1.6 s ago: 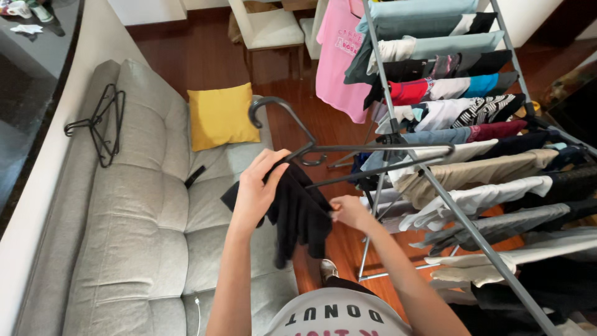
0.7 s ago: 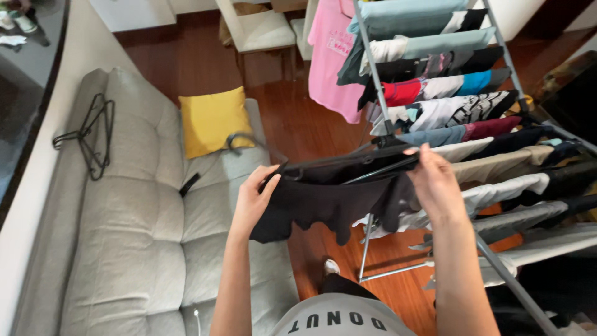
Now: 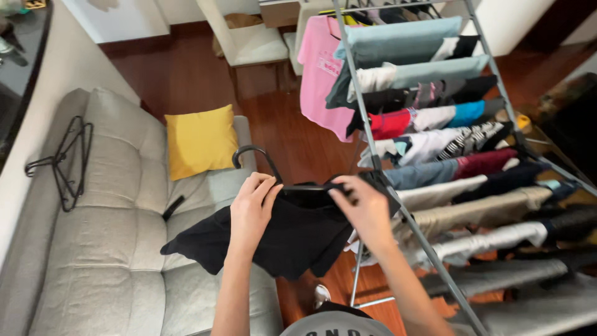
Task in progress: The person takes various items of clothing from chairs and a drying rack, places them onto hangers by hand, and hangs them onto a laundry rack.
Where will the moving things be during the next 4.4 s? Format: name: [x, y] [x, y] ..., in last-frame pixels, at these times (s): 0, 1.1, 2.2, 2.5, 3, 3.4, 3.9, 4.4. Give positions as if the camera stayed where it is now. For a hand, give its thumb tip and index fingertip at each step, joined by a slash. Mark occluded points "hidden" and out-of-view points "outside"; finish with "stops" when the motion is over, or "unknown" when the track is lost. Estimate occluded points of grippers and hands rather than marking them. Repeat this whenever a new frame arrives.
black T-shirt: [285, 233] [260, 136] [258, 54] [273, 38] outside outside [250, 13] [270, 23]
black plastic hanger: [289, 189] [260, 105] [275, 23] [289, 6] outside outside [271, 19] [279, 19]
pink T-shirt: [325, 79] [325, 79] [325, 79] [325, 79] [325, 79] [325, 79] [324, 62] [324, 51]
left hand: [281, 185]/[277, 183] [257, 96]/[256, 95] [243, 19]/[244, 16] outside outside outside [258, 6]/[264, 12] [270, 9]/[276, 16]
right hand: [331, 191]/[332, 182] [302, 116]/[301, 110] [291, 35]/[294, 34] [303, 18]/[304, 18] [283, 6]/outside outside [301, 21]/[308, 20] [315, 28]/[317, 30]

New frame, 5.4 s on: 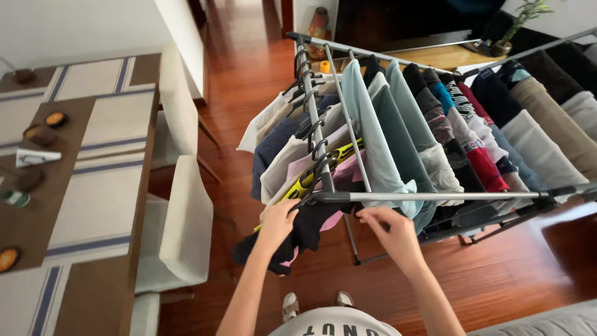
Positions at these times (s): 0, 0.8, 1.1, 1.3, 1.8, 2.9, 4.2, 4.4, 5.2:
black T-shirt: [298, 233] [303, 226] [302, 226] [301, 227] [302, 226] [329, 216] hidden hidden hidden
yellow shirt with black stripes: [308, 177] [308, 177] [308, 177] [287, 189] [284, 187] [316, 166] hidden hidden hidden
left hand: [298, 209]/[302, 200] [299, 209]/[303, 201] [297, 209]/[302, 200] [294, 212]/[299, 200] [294, 214]/[300, 202] [391, 239]/[399, 250] outside outside outside
right hand: [363, 216]/[358, 214] [324, 143]/[320, 135] [313, 130]/[314, 120] [314, 145]/[316, 141] [313, 133]/[312, 131] [488, 262]/[475, 255] outside outside outside

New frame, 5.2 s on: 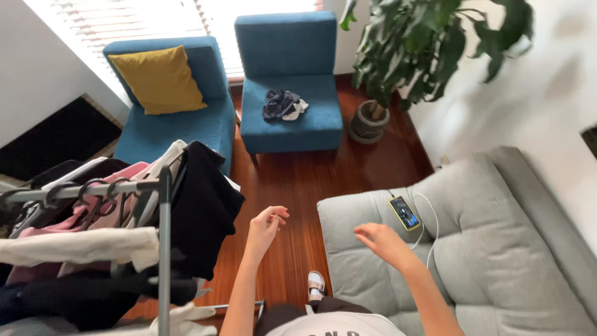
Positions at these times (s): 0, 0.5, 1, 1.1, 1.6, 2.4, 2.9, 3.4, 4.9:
white printed T-shirt: [296, 110] [296, 110] [296, 110] [296, 110] [296, 110] [283, 51] [280, 24] [296, 14] [334, 73]
left hand: [275, 219]/[287, 212] [277, 145]/[286, 142] [267, 88]/[274, 89] [261, 89]/[268, 90] [260, 88]/[264, 89] [263, 76]/[269, 77] [278, 42]/[278, 28] [284, 37]/[284, 33] [376, 28]/[376, 34]
right hand: [357, 237]/[353, 235] [332, 182]/[330, 180] [311, 110]/[310, 114] [307, 103]/[305, 106] [309, 113]/[313, 116] [284, 54]/[283, 62] [284, 29]/[287, 34] [306, 5]/[317, 9] [336, 125]/[348, 140]

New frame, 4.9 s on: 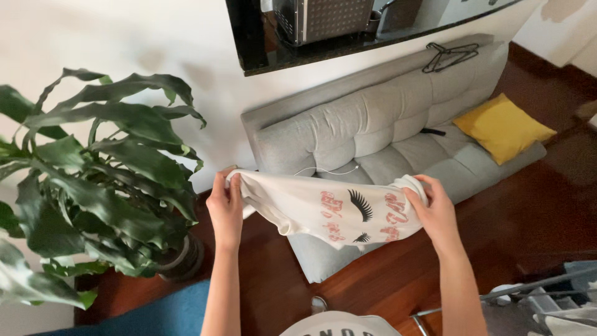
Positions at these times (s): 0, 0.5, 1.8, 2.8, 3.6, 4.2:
white printed T-shirt: [331, 210] [349, 228] [380, 214] [380, 221] [418, 212] [412, 182]
left hand: [234, 176]/[236, 177] [350, 199]/[362, 204] [378, 206]/[380, 208] [315, 190]/[325, 186] [343, 179]/[357, 161] [376, 152]/[379, 146]
right hand: [406, 188]/[414, 175] [353, 230]/[360, 208] [406, 219]/[422, 203] [451, 238]/[442, 231] [498, 197]/[480, 184] [504, 191]/[504, 180]

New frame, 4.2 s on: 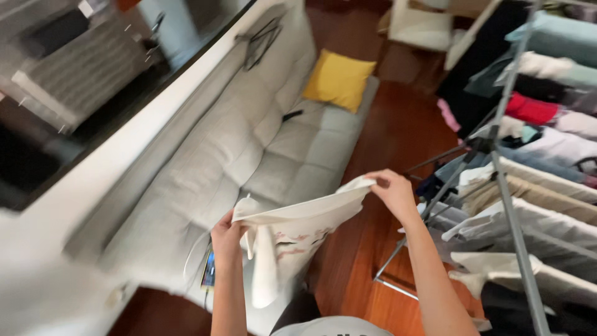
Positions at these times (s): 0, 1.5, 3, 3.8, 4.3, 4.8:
white printed T-shirt: [294, 233] [365, 76] [297, 51] [289, 49] [296, 28] [299, 3]
black plastic hanger: [262, 42] [262, 42] [262, 42] [262, 36] [291, 12] outside
left hand: [242, 219]/[241, 207] [327, 66]/[329, 58] [299, 56]/[298, 54] [289, 53]/[280, 53] [280, 18]/[284, 29] outside
right hand: [371, 186]/[364, 175] [412, 73]/[411, 67] [294, 45]/[293, 46] [274, 34]/[266, 37] [307, 18]/[298, 16] outside

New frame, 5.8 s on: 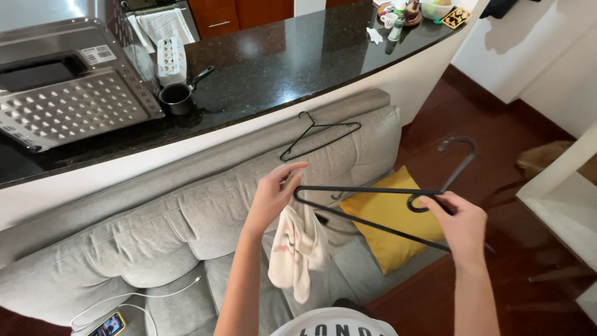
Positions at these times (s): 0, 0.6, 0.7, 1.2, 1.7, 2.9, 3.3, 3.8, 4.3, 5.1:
white printed T-shirt: [297, 247] [278, 197] [274, 199] [275, 230] [249, 204] [248, 334] outside [243, 331] outside outside
black plastic hanger: [406, 210] [390, 204] [374, 200] [351, 185] [324, 183] [276, 250] [224, 276] [250, 267] [251, 267] [212, 332]
left hand: [300, 177]/[307, 165] [272, 185]/[278, 164] [273, 187]/[281, 166] [249, 177]/[255, 162] [279, 184]/[273, 169] [266, 260]/[260, 249] [218, 303]/[205, 292] [240, 289]/[231, 277] [241, 286]/[232, 285] outside
right hand: [417, 200]/[428, 197] [405, 201]/[414, 193] [384, 201]/[389, 192] [353, 176]/[358, 172] [318, 181]/[317, 173] [274, 237]/[268, 233] [283, 198]/[282, 203] [256, 270]/[247, 263] [247, 306]/[225, 281] [257, 205]/[254, 206]

